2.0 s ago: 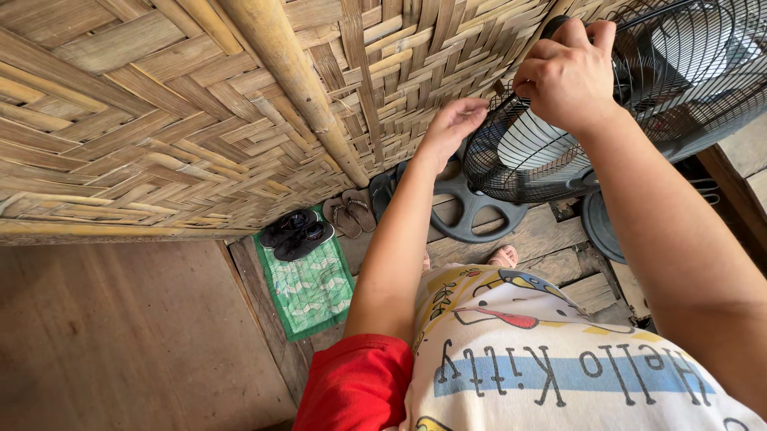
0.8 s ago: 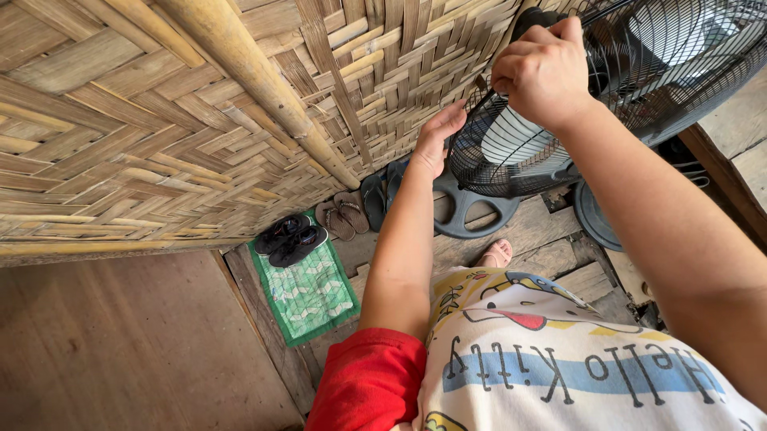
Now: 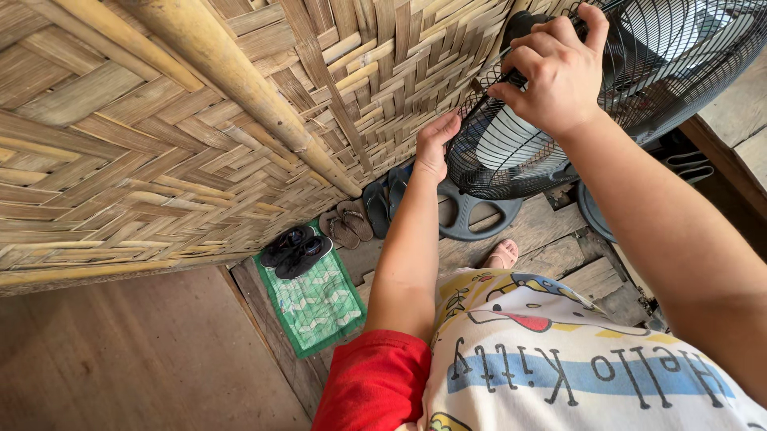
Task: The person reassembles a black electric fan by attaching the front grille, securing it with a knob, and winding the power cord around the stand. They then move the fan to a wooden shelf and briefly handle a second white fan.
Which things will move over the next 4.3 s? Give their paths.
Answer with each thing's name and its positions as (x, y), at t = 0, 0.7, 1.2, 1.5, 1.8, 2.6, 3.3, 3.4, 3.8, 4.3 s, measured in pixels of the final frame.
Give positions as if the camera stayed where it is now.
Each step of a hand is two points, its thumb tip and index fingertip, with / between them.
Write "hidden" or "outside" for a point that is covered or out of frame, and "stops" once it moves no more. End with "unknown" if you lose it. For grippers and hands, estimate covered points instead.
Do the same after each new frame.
black electric stand fan: (575, 108) (549, 121) (572, 120) (568, 113) (547, 105) (531, 114) (493, 121) stops
left hand: (455, 117)/(460, 111) (433, 117)/(434, 114) (488, 58)/(471, 44) (472, 41)/(461, 41) (437, 40)/(439, 54) (422, 93)/(401, 89) (433, 194)/(434, 183) (434, 193)/(436, 186) (443, 193)/(448, 192) (444, 192)/(447, 190)
right hand: (506, 94)/(518, 71) (516, 157)/(520, 107) (598, 101)/(643, 38) (598, 80)/(634, 21) (557, 47)/outside (554, 142)/(566, 85) (527, 199)/(534, 189) (510, 205)/(509, 201) (461, 212)/(453, 208) (468, 206)/(465, 197)

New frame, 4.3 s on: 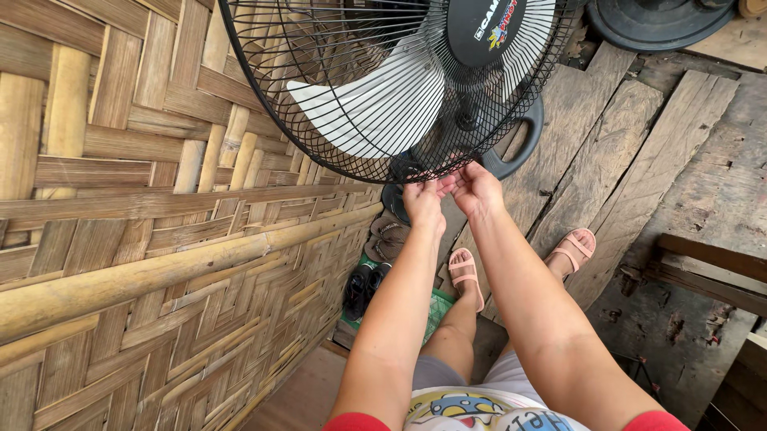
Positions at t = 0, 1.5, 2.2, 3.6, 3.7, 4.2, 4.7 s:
black electric stand fan: (419, 69) (413, 77) (406, 55) (403, 36) (401, 30) (401, 30) (398, 24)
left hand: (431, 172)/(433, 167) (424, 180)/(431, 176) (502, 80)/(525, 22) (529, 89)/(553, 34) (553, 73)/(578, 21) outside outside
right hand: (470, 162)/(459, 157) (471, 144)/(463, 130) (477, 149)/(455, 133) (604, 73)/(553, 77) (621, 58)/(567, 62) (620, 16)/(572, 23) (575, 14)/(550, 25)

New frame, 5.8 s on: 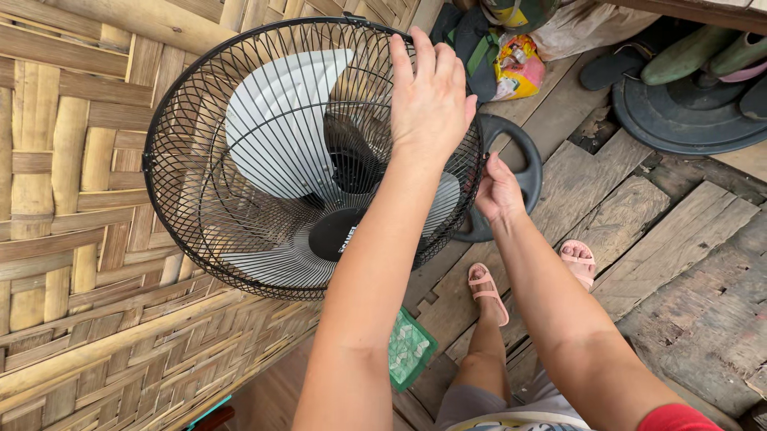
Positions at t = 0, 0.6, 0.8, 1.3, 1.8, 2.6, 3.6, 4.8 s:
black electric stand fan: (333, 174) (334, 172) (334, 174) (331, 172) (332, 177) (292, 226) (338, 251) (492, 327)
left hand: (470, 99)/(445, 53) (471, 96)/(447, 54) (468, 89)/(449, 58) (464, 83)/(450, 57) (453, 86)/(454, 64) (178, 173)/(218, 142) (269, 189)/(294, 204) (468, 223)/(472, 222)
right hand: (495, 151)/(477, 151) (491, 136)/(446, 152) (480, 133)/(447, 146) (486, 140)/(449, 149) (502, 125)/(475, 123) (251, 191)/(253, 178) (429, 257)/(435, 212) (497, 322)/(609, 249)

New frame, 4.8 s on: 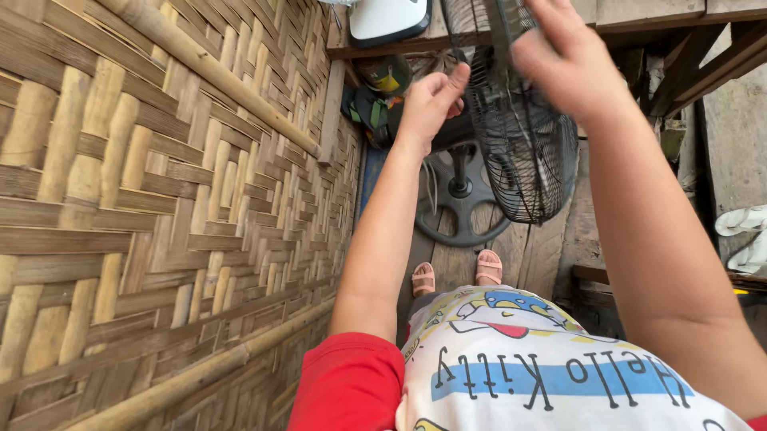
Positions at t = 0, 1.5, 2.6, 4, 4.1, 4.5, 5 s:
black electric stand fan: (503, 114) (486, 126) stops
light grey power cord: (429, 180) (355, 158) (438, 210) (429, 176) (431, 178) (448, 217) (436, 194)
left hand: (461, 70)/(455, 100) (362, 165)/(351, 154) (440, 236)/(432, 209) (455, 199)/(458, 177) (461, 199)/(464, 183) (460, 233)/(447, 244) (423, 168)/(435, 177)
right hand: (508, 69)/outside (365, 152)/(362, 164) (445, 220)/(451, 202) (457, 235)/(457, 226) (462, 228)/(465, 219) (478, 226)/(479, 222) (463, 223)/(466, 218)

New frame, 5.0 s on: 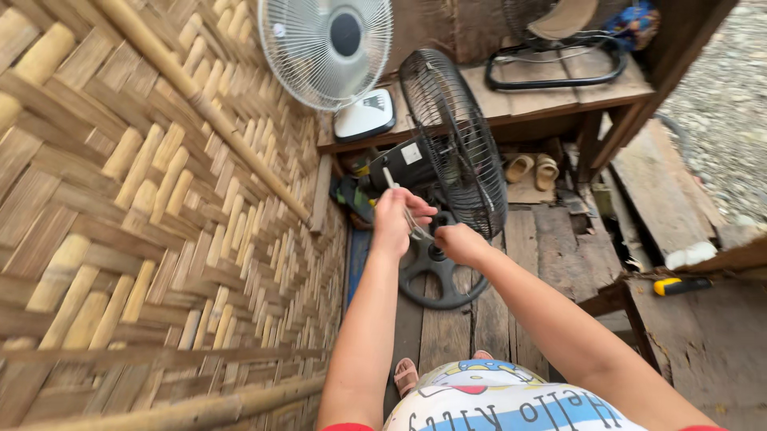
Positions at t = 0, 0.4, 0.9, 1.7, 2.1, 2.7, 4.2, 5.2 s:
light grey power cord: (410, 215) (424, 189) (419, 198) (390, 215) (387, 210) (388, 197) (370, 225) (394, 213)
left hand: (397, 190)/(407, 196) (438, 197)/(439, 204) (400, 214)/(403, 232) (380, 232)/(384, 234) (367, 208)/(378, 223) (371, 192)/(389, 187) (349, 215)/(365, 211) (404, 220)/(405, 216)
right hand: (436, 242)/(438, 239) (442, 226)/(445, 215) (467, 168)/(473, 163) (412, 184)/(418, 179) (400, 205)/(401, 201) (419, 249)/(424, 246) (433, 257)/(425, 251) (413, 251)/(401, 235)

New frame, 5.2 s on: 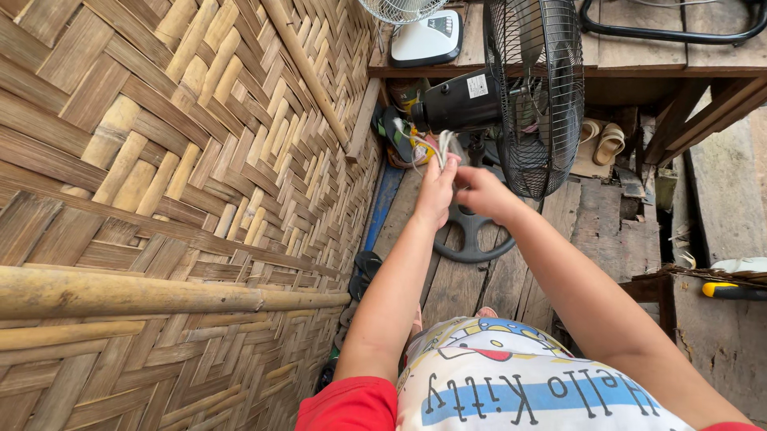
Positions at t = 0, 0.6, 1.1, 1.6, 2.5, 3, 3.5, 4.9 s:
light grey power cord: (442, 150) (438, 163) (411, 135) (427, 120) (428, 120) (425, 122) (421, 128) (451, 100)
left hand: (451, 159)/(453, 156) (434, 170)/(426, 150) (394, 123)/(402, 113) (421, 111)/(424, 105) (430, 109)/(428, 105) (432, 113)/(427, 109) (429, 108)/(424, 105) (449, 101)/(459, 85)
right hand: (454, 194)/(445, 175) (453, 163)/(447, 169) (427, 152)/(426, 157) (428, 139)/(437, 119) (425, 137)/(434, 131) (423, 137)/(423, 122) (414, 139)/(432, 126) (457, 98)/(463, 87)

